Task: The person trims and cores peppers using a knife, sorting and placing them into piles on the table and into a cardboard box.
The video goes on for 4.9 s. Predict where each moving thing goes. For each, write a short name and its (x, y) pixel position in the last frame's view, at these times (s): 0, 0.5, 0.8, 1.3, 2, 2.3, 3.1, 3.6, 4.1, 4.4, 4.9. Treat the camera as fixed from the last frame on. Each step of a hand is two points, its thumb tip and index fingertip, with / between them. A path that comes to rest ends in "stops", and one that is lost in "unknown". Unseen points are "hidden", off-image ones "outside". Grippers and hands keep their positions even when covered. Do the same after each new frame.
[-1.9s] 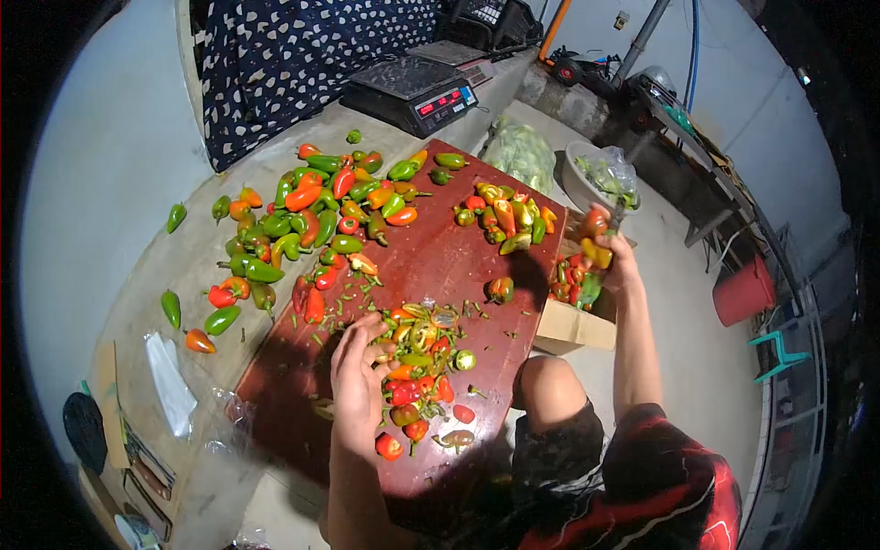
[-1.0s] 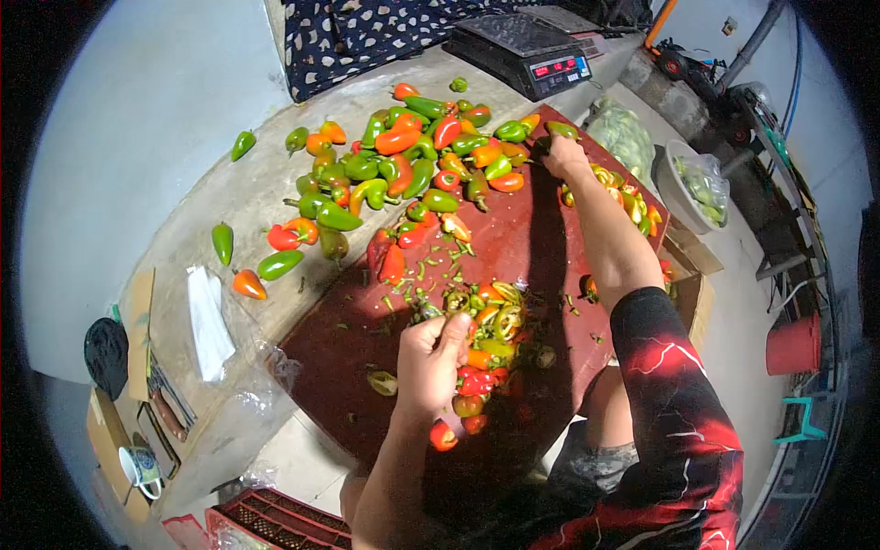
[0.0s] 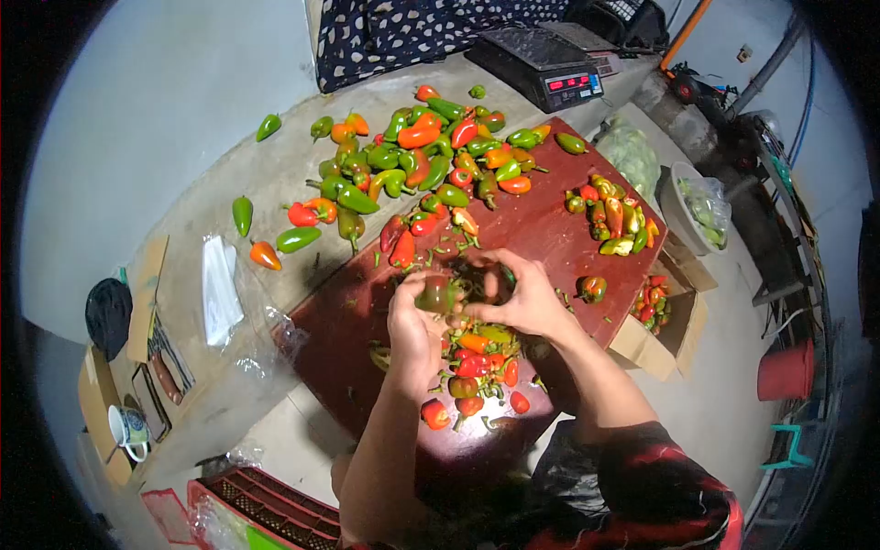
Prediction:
green-handled knife: (500, 275) (466, 321) (462, 324) (465, 325) (524, 236) (496, 186) (530, 250) (549, 259) (478, 318) (488, 316) (537, 245)
round green-red pepper: (439, 294) (441, 307) (445, 308) (448, 310) (461, 319) (459, 300) (439, 305) (451, 334) (467, 343) (469, 346) (446, 340)
olive-green pepper: (487, 187) (487, 187) (487, 187) (487, 187) (487, 187) (487, 181) (508, 287) (464, 282) (466, 299) (471, 304) (439, 305)
left hand: (418, 280)/(438, 273) (420, 282)/(442, 302) (420, 288)/(439, 304) (424, 288)/(436, 301) (436, 295)/(449, 301) (427, 283)/(447, 280) (459, 298)/(449, 271) (454, 281)/(467, 276) (441, 282)/(463, 296) (441, 282)/(463, 295) (412, 284)/(439, 306)
right hand: (475, 307)/(482, 266) (470, 313)/(481, 313) (470, 311)/(478, 313) (472, 310)/(481, 312) (523, 246)/(533, 245) (492, 197)/(507, 183) (514, 260)/(523, 276) (518, 258)/(540, 270) (486, 302)/(494, 300) (491, 293)/(499, 291) (522, 247)/(531, 248)

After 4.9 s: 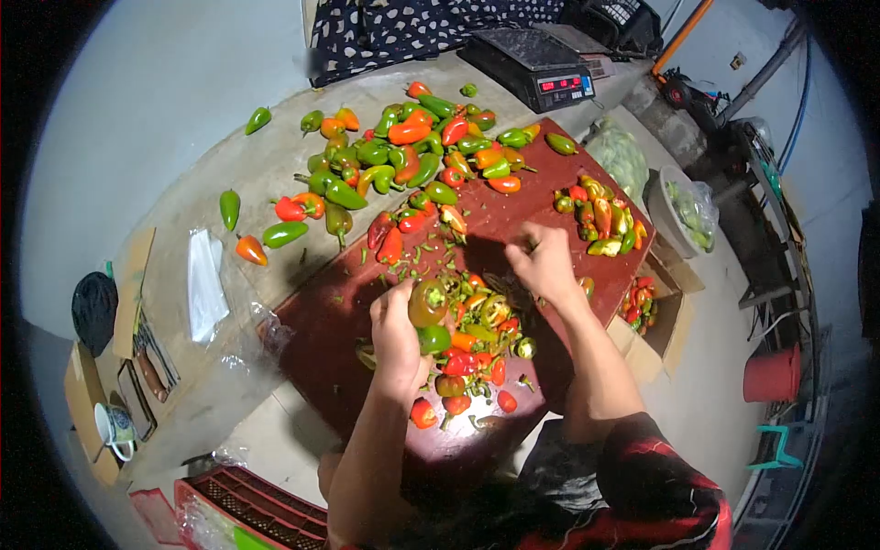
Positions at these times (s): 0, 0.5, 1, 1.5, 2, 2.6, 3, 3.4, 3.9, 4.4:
green-handled knife: (527, 243) (476, 299) (486, 276) (680, 291) (658, 246) (608, 226) (560, 210) (510, 195) (483, 283) (492, 280)
round green-red pepper: (433, 338) (441, 322) (465, 313) (664, 303) hidden hidden hidden hidden hidden hidden
olive-green pepper: (428, 302) (441, 291) (460, 283) (678, 282) hidden hidden hidden hidden hidden hidden
large green pepper with red patch: (473, 143) (473, 143) (473, 143) (473, 143) (473, 143) (476, 162) (478, 178) (480, 196) (430, 270) (416, 287)
left hand: (401, 281)/(427, 303) (414, 276)/(433, 271) (421, 274)/(451, 260) (440, 284)/(458, 277) (451, 287)/(461, 281) (454, 292)/(462, 290) (463, 295)/(469, 292) (460, 291)/(466, 288) (415, 269)/(440, 260) (392, 261)/(436, 265)
right hand: (512, 245)/(520, 247) (442, 338)/(439, 262) (451, 337)/(458, 255) (677, 310)/(666, 267) (636, 247)/(640, 247) (476, 165)/(477, 124) (478, 173)/(475, 147) (484, 215)/(496, 200) (442, 302)/(461, 270) (466, 293)/(482, 289)

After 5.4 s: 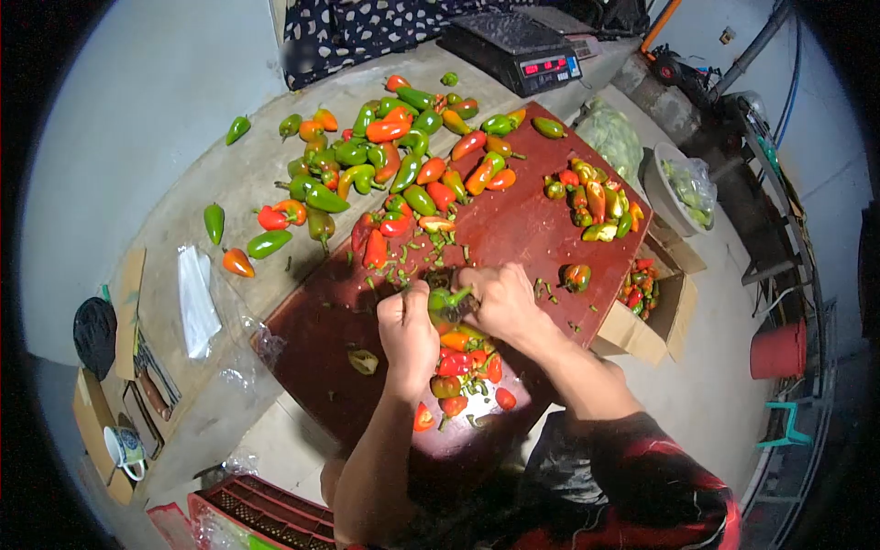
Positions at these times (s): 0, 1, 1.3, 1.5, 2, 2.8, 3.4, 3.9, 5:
green-handled knife: (461, 305) (466, 229) (466, 161) (471, 179) (493, 255) (477, 273) (453, 311) (453, 315) (457, 319)
large green pepper with red patch: (441, 302) (366, 324) (336, 317) (334, 318) (382, 320) hidden hidden hidden hidden
orange pepper: (481, 175) (481, 175) (460, 169) (456, 185) (434, 270) (389, 305) (421, 304) (427, 304) (480, 290)
left hand: (413, 282)/(425, 313) (362, 275)/(408, 275) (342, 276)/(379, 264) (347, 275)/(378, 263) (384, 283)/(410, 273) (434, 290)/(426, 301) (444, 319)/(426, 297) (443, 316)/(427, 301) (440, 294)/(428, 259)
right hand: (462, 295)/(475, 290) (468, 244)/(476, 233) (465, 177)/(481, 160) (469, 184)/(485, 163) (467, 243)/(470, 253) (435, 289)/(459, 287) (462, 299)/(468, 294) (467, 291)/(474, 291) (438, 340)/(433, 260)

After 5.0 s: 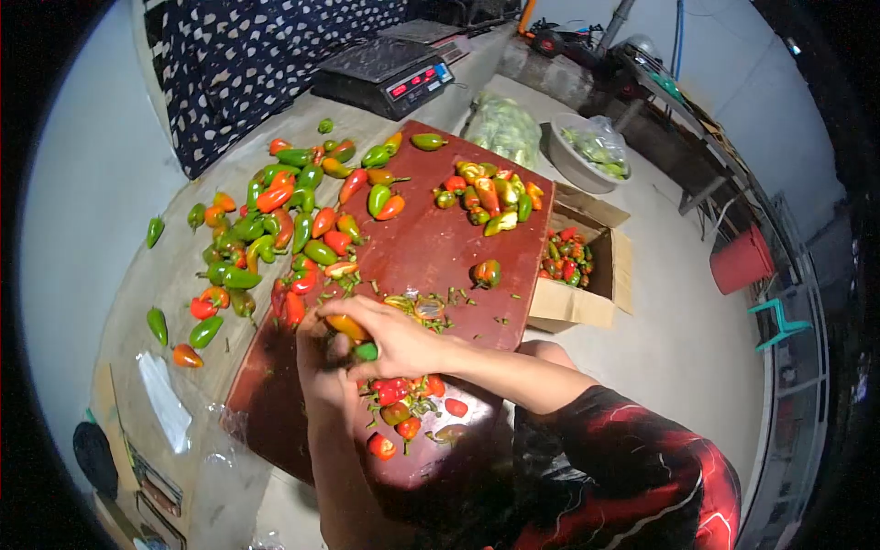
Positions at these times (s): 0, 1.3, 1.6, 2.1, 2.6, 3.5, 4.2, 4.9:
green-handled knife: (364, 352) (402, 208) (349, 223) (366, 275) (359, 292) (353, 327) (374, 288) (362, 337)
yellow-green pepper: (349, 228) (349, 228) (347, 225) (348, 293) (340, 327) (321, 318) (335, 327) (335, 327)
left hand: (340, 335)/(327, 307) (331, 337)/(337, 325) (335, 336)/(341, 326) (338, 334)/(338, 319) (329, 342)/(323, 315) (329, 342)/(303, 329) (347, 352)/(322, 343) (346, 343)/(313, 333)
right hand: (357, 375)/(325, 308) (390, 216)/(396, 203) (350, 231)/(344, 209) (355, 318)/(341, 276) (353, 322)/(327, 301) (355, 338)/(365, 321) (384, 298)/(383, 290) (369, 323)/(374, 320)

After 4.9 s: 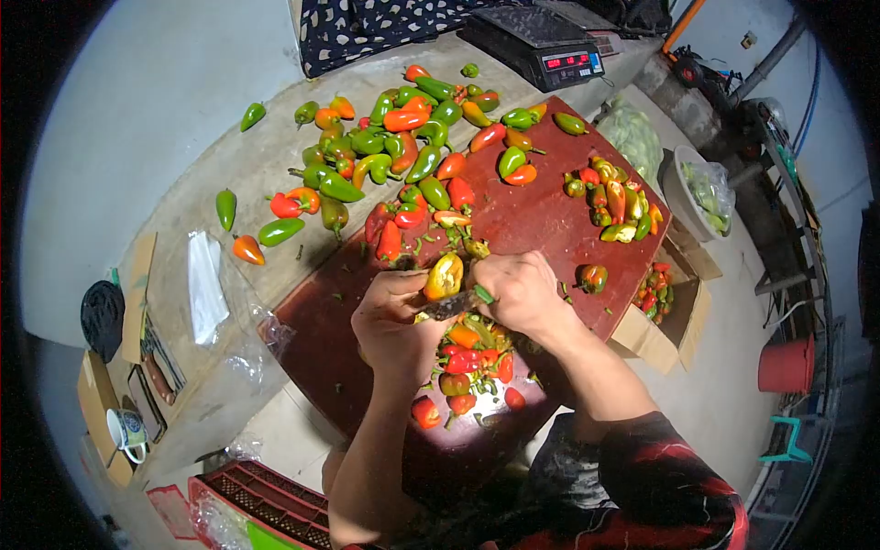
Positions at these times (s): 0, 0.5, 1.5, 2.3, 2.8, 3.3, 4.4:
green-handled knife: (467, 298) (478, 267) (487, 269) (483, 283) (485, 259) (542, 218) (511, 233)
left hand: (451, 299)/(421, 276) (459, 308)/(431, 288) (455, 302)/(427, 271) (459, 311)/(437, 278) (457, 310)/(437, 275) (437, 294)/(423, 255) (368, 259)/(360, 265)
right hand: (481, 287)/(488, 286) (488, 271)/(492, 267) (482, 277)/(494, 269) (471, 290)/(490, 287) (478, 271)/(491, 264) (526, 225)/(541, 231) (508, 247)/(511, 240)

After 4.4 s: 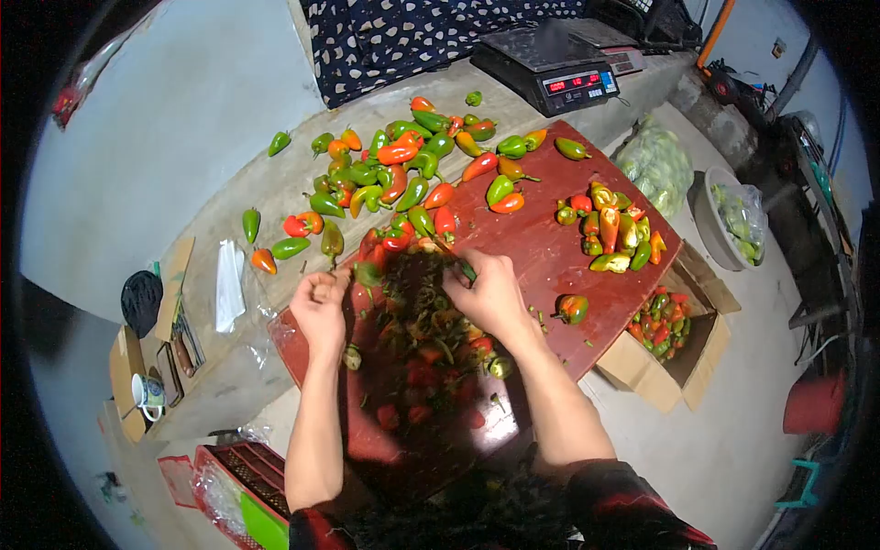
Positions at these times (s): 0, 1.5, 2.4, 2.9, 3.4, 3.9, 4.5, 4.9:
green-handled knife: (458, 263) (429, 292) (454, 264) (471, 255) (480, 245) (456, 267) (416, 310) (416, 318)
glossy green pepper: (326, 205) (375, 293) (399, 323) (392, 296) (361, 302) (335, 307) (390, 349) (395, 351)
brownish-green pepper: (331, 239) (331, 239) (331, 239) (331, 239) (332, 238) (339, 265) (404, 302) (405, 306)
left hand: (344, 278)/(337, 282) (361, 293)/(363, 276) (381, 302)/(395, 317) (375, 286)/(383, 281) (318, 226)/(313, 233) (331, 273)/(335, 266) (361, 315)/(367, 296) (373, 312)/(377, 300)
right hand: (451, 275)/(459, 269) (424, 303)/(437, 298) (465, 268)/(469, 270) (468, 270)/(480, 263) (474, 256)/(485, 256) (446, 275)/(457, 270) (417, 313)/(422, 303) (413, 318)/(415, 307)

